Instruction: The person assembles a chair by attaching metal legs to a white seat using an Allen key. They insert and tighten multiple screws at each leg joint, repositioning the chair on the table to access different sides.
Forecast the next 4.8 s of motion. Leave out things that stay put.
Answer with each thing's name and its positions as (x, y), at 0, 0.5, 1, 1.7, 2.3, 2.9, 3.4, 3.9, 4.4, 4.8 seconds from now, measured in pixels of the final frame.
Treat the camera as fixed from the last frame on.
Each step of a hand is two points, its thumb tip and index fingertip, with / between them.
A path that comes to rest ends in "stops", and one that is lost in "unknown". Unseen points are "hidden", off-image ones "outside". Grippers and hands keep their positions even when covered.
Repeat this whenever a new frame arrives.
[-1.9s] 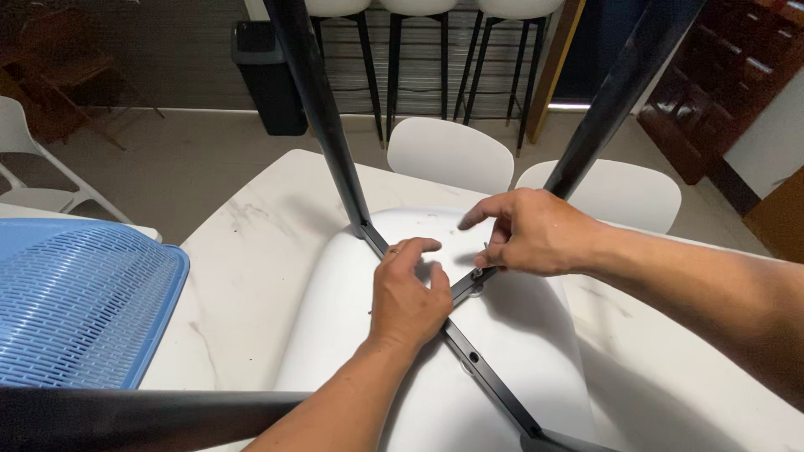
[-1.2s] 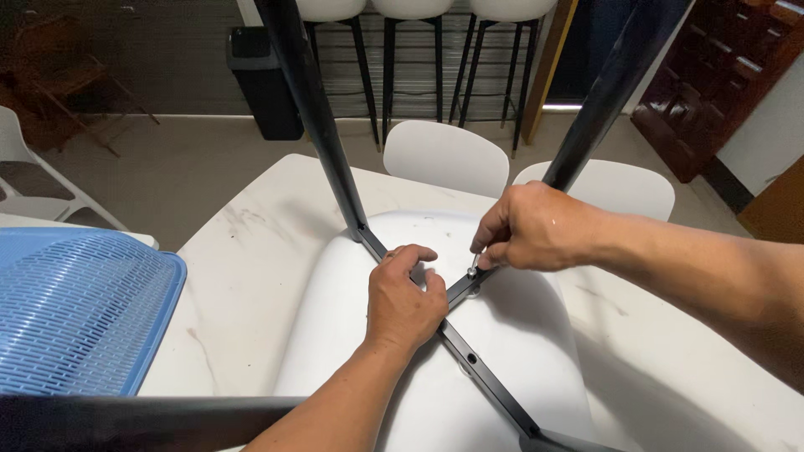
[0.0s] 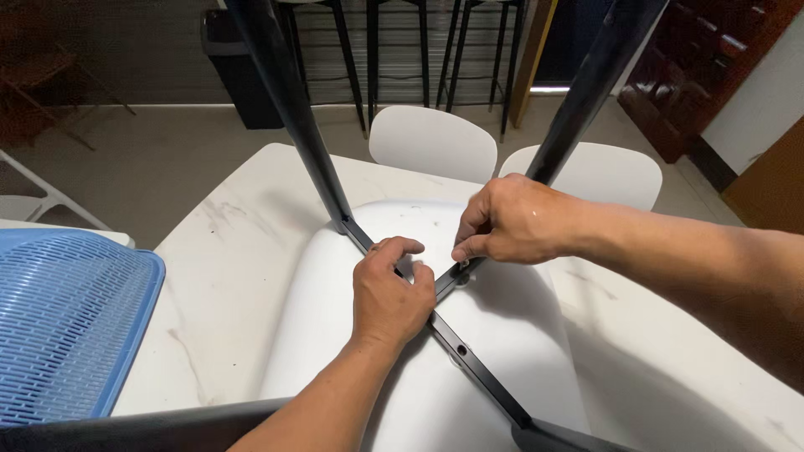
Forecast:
silver Allen key: (465, 256) (467, 250) hidden hidden hidden hidden hidden hidden hidden (471, 238)
left hand: (421, 269)/(420, 254) (452, 287)/(451, 271) (460, 275)/(463, 271) (460, 272)/(457, 263) (454, 299)/(439, 276) (471, 276)/(446, 272) (467, 281)/(450, 278) (459, 288)/(442, 288) stops
right hand: (453, 258)/(456, 249) (465, 244)/(480, 252) (457, 261)/(479, 274) (520, 232)/(506, 231) (468, 268)/(463, 257) (483, 270)/(462, 248) (469, 276)/(462, 253) (469, 265)/(461, 255) (467, 262)/(467, 254) (471, 232)/(481, 231)

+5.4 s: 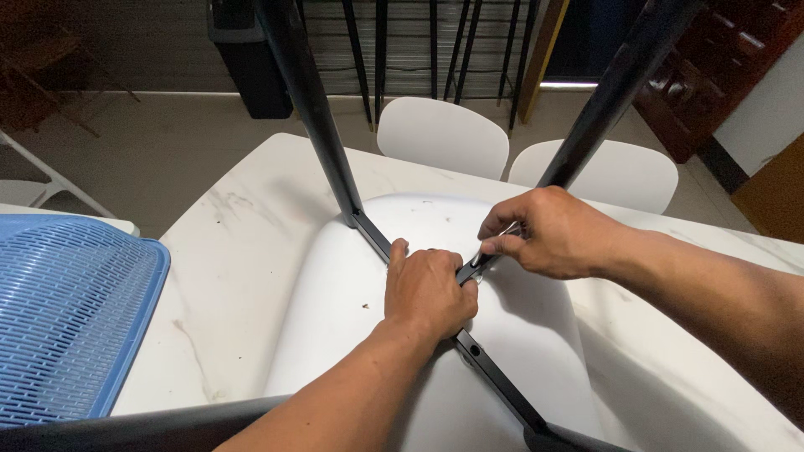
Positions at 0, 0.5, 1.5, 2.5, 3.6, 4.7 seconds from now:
silver Allen key: (500, 235) (477, 255) hidden (471, 258) (527, 259) (502, 249)
left hand: (471, 285)/(459, 294) (471, 286)/(458, 282) (469, 287)/(457, 287) (467, 284)/(454, 288) (474, 293)/(454, 298) (470, 288)/(456, 274)
right hand: (480, 248)/(485, 239) (468, 262)/(474, 249) (483, 268)/(473, 264) (479, 268)/(476, 260) (537, 258)/(520, 254) (506, 243)/(506, 245)

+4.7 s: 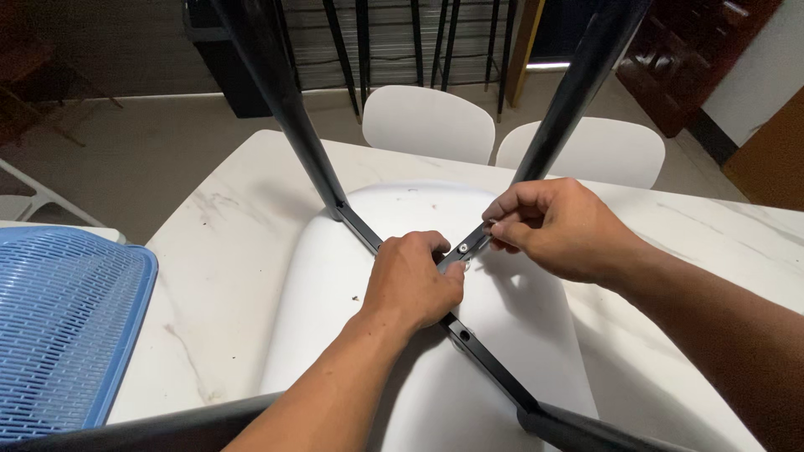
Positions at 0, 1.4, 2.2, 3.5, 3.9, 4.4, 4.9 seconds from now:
silver Allen key: (487, 230) (472, 235) (464, 238) (483, 197) (485, 231) (502, 234) (507, 244)
left hand: (457, 271)/(443, 258) (455, 256)/(452, 237) (470, 251)/(470, 241) (408, 233)/(410, 215) (463, 254)/(455, 240) (466, 245)/(460, 240) (461, 246)/(464, 243)
right hand: (491, 223)/(491, 225) (479, 218)/(489, 228) (466, 233)/(482, 228) (484, 174)/(483, 188) (482, 218)/(490, 237) (502, 214)/(494, 223) (501, 250)/(488, 236)

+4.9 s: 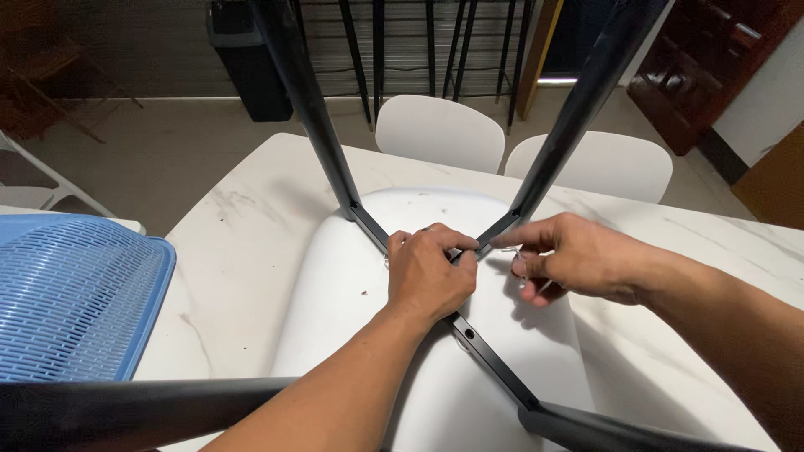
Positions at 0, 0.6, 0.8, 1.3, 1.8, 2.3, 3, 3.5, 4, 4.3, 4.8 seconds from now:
silver Allen key: (518, 257) (487, 239) (482, 243) (481, 246) (473, 260) (482, 231) (480, 244) (476, 247) (472, 263) (473, 258) (485, 241)
left hand: (472, 257)/(476, 255) (467, 272)/(463, 247) (467, 273)/(466, 257) (467, 273)/(464, 266) stops
right hand: (512, 263)/(499, 249) (494, 246)/(490, 238) (497, 246)/(483, 236) (497, 249)/(487, 244) (481, 257)/(479, 265) (496, 231)/(488, 221) (503, 240)/(482, 237) (495, 240)/(476, 240) (475, 261)/(479, 270) (482, 255)/(477, 267) (500, 245)/(494, 237)

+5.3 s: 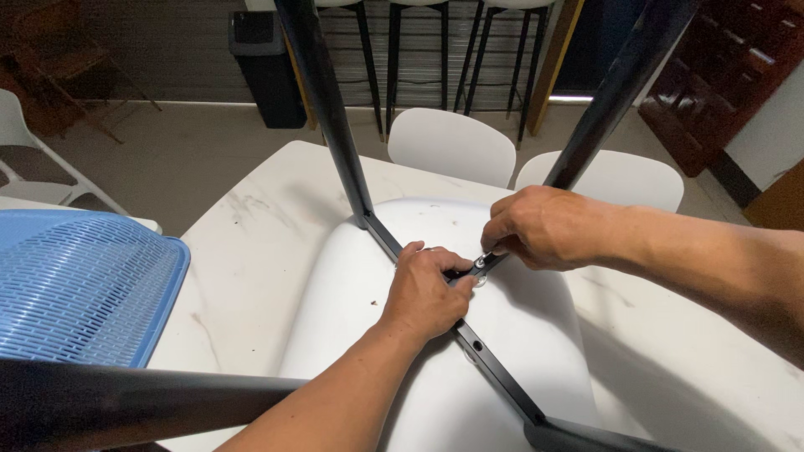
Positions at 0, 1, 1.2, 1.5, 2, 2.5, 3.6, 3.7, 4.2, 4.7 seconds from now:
silver Allen key: (485, 255) (522, 257) (522, 256) (496, 246) (482, 247) (473, 258) (488, 258) (478, 255) stops
left hand: (474, 281)/(472, 278) (484, 264)/(483, 262) (481, 264)/(475, 260) (472, 274)/(472, 251) (481, 272)/(475, 256) (482, 265)/(477, 265) (482, 264)/(481, 259) (484, 264)/(480, 260) (480, 265)/(481, 259) (476, 266)/(476, 261)
right hand: (503, 255)/(491, 249) (526, 265)/(518, 246) (523, 256)/(515, 261) (499, 241)/(500, 239) (487, 244)/(489, 245) (480, 263)/(484, 253) (493, 265)/(484, 244) (487, 266)/(493, 250) (487, 252)/(487, 239) (483, 261)/(483, 249)

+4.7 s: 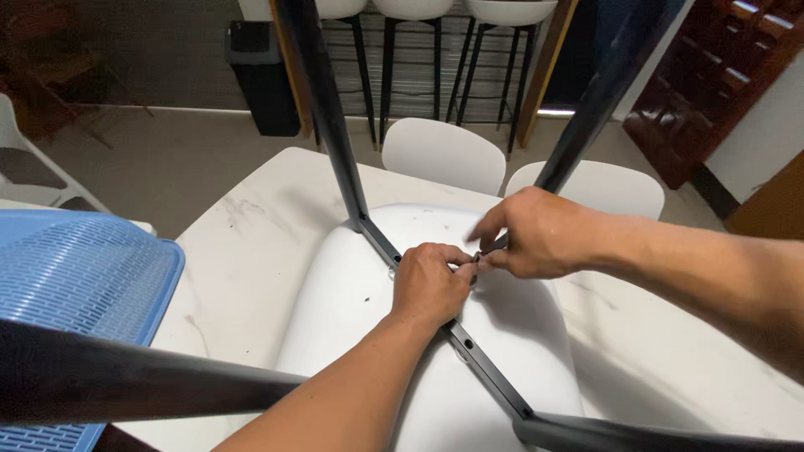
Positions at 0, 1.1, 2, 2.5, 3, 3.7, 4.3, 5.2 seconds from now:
silver Allen key: (479, 256) (470, 253) (476, 253) (480, 252) (480, 203) (749, 397) hidden hidden
left hand: (472, 268)/(472, 264) (432, 261)/(428, 248) (425, 276)/(423, 263) (423, 278)/(421, 267) (424, 278)/(421, 265) (481, 379)/(485, 366) outside outside
right hand: (479, 263)/(479, 251) (468, 245)/(477, 224) (477, 241)/(483, 265) (485, 203)/(512, 242) (488, 193)/(498, 217) (777, 383)/(745, 383) outside outside

